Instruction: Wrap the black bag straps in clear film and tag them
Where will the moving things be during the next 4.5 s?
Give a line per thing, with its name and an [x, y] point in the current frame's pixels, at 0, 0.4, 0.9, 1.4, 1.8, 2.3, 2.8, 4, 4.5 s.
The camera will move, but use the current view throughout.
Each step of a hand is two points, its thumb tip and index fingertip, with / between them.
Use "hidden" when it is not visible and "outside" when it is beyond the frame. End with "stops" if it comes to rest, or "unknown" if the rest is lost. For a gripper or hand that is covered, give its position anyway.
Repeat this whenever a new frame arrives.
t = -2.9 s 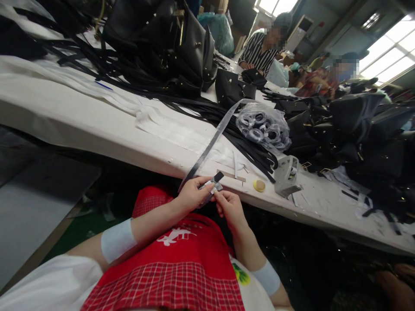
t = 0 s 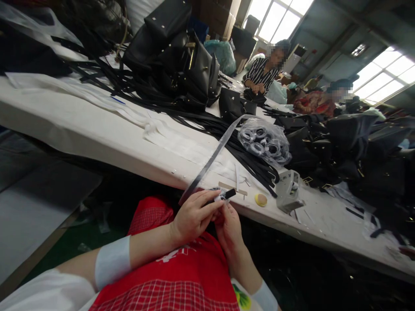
coiled black strap in film with white tag: [220, 199] [213, 200] [216, 210] hidden hidden hidden hidden hidden hidden
long black strap in clear film: [215, 155] [215, 155] [215, 155] [214, 155] [209, 168] [226, 173] [223, 229] [208, 213] [220, 203]
left hand: [212, 210]/[223, 199] [214, 206]/[216, 194] [206, 201]/[206, 194] [195, 190]/[192, 188] [201, 192]/[199, 199] unknown
right hand: [222, 201]/[218, 206] [224, 202]/[216, 208] [222, 205]/[219, 203] [244, 163]/[243, 163] [221, 179]/[219, 182] [225, 177]/[213, 162] [245, 215]/[244, 216] [212, 226]/[211, 218] [229, 186]/[224, 201]

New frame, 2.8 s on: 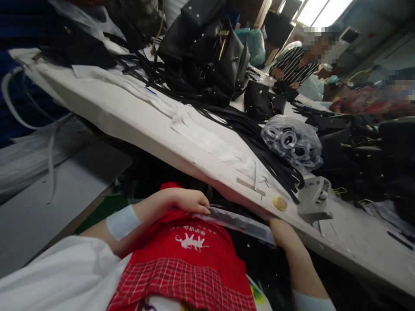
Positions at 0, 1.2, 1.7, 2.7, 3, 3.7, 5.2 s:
long black strap in clear film: [239, 223] [227, 204] [239, 197] [220, 191] [212, 181] [217, 172] [228, 187]
left hand: [208, 215]/[203, 220] [218, 196]/[207, 210] [228, 187]/[221, 200] [225, 171]/[234, 199] [219, 183]/[216, 170] [228, 193]/[220, 178] [231, 183]/[218, 198]
right hand: [261, 214]/[260, 214] [229, 218]/[227, 210] [251, 182]/[244, 196] [220, 200]/[213, 190] [223, 219]/[213, 229] [234, 209]/[220, 216] [269, 188]/[250, 182]

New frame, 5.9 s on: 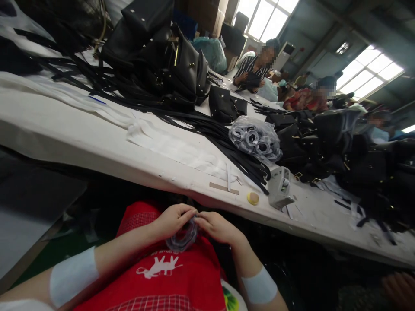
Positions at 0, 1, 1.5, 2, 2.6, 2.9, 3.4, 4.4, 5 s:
long black strap in clear film: [182, 234] [179, 241] [179, 239] [177, 241] [180, 243] [179, 243] [181, 244] [205, 219] [213, 212]
white paper tag strip: [228, 179] [193, 236] [186, 234] [194, 229] [189, 223] [188, 223] [181, 229] [217, 217] [223, 213]
small piece of clear tape: hidden hidden hidden hidden hidden hidden hidden [288, 190] [254, 206]
left hand: [198, 213]/[197, 221] [191, 217]/[191, 224] [189, 216]/[191, 223] [189, 219]/[194, 226] [192, 221]/[190, 232] [192, 221]/[187, 232] [194, 229]/[189, 223] [215, 214]/[210, 212] [219, 213]/[215, 208]
right hand: [198, 216]/[197, 222] [208, 235]/[215, 240] [192, 237]/[198, 240] [194, 228]/[198, 230] [189, 219]/[184, 224] [193, 220]/[190, 227] [191, 229]/[192, 231] [295, 188]/[289, 192] [260, 206]/[253, 207]

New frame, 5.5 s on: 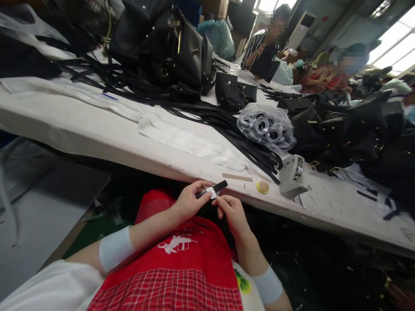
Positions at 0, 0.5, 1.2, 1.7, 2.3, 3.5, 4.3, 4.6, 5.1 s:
long black strap in clear film: [209, 193] [206, 193] [195, 202] [197, 226] [211, 199] hidden hidden hidden hidden
white paper tag strip: [211, 193] [208, 190] [201, 193] [207, 212] [220, 191] hidden hidden hidden hidden
clear plastic bag of coiled straps: [266, 128] [266, 128] [266, 128] [266, 128] [266, 128] [267, 114] [256, 129] [256, 128] [272, 116]
left hand: [213, 194]/[213, 188] [209, 187]/[209, 187] [199, 180]/[203, 180] [203, 198]/[202, 193] [203, 185]/[202, 183] [187, 156]/[184, 148] [197, 135]/[197, 128] [240, 116]/[238, 116] [249, 95]/[255, 81]
right hand: [217, 197]/[213, 206] [209, 201]/[204, 204] [204, 208]/[205, 211] [199, 216]/[201, 211] [217, 197]/[215, 186] [260, 103]/[256, 111] [278, 113]/[281, 113] [279, 141]/[282, 143] [300, 119]/[298, 122]

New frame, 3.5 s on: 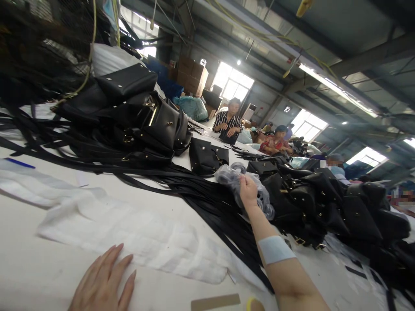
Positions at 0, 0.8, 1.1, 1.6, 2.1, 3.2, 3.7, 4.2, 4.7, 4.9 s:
clear plastic bag of coiled straps: [245, 188] [236, 201] [236, 199] [251, 186] [249, 196] [246, 205] stops
brown cardboard strip: [215, 302] [215, 302] [215, 302] hidden hidden [212, 307] outside outside stops
left hand: [131, 276]/[130, 257] [156, 237]/[158, 221] [217, 190]/[215, 188] [225, 167]/[229, 155] [220, 183]/[228, 164] outside outside/[119, 280] [126, 277]/[124, 252] stops
right hand: [237, 179]/[233, 184] [255, 185]/[257, 183] [261, 213]/[264, 215] [274, 188]/[273, 190] unknown

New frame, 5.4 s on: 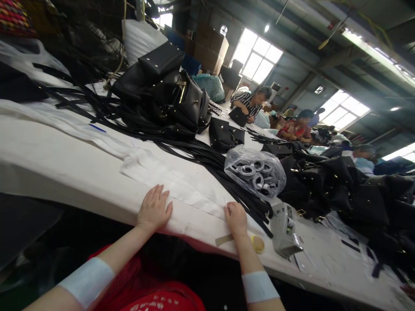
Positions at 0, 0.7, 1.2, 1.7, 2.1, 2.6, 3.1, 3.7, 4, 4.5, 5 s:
translucent film sleeve: hidden hidden hidden [197, 277] [200, 278] [198, 278] [200, 256] [195, 254] [186, 264] [210, 261] [199, 242]
left hand: [170, 203]/[169, 192] [169, 204]/[167, 191] [170, 217]/[177, 209] [166, 297]/[179, 251] [192, 287]/[177, 285] outside/[208, 270] [199, 255]/[198, 261] [194, 246]/[201, 236] [181, 228]/[184, 235] [211, 288]/[206, 294] [203, 264]/[201, 270]

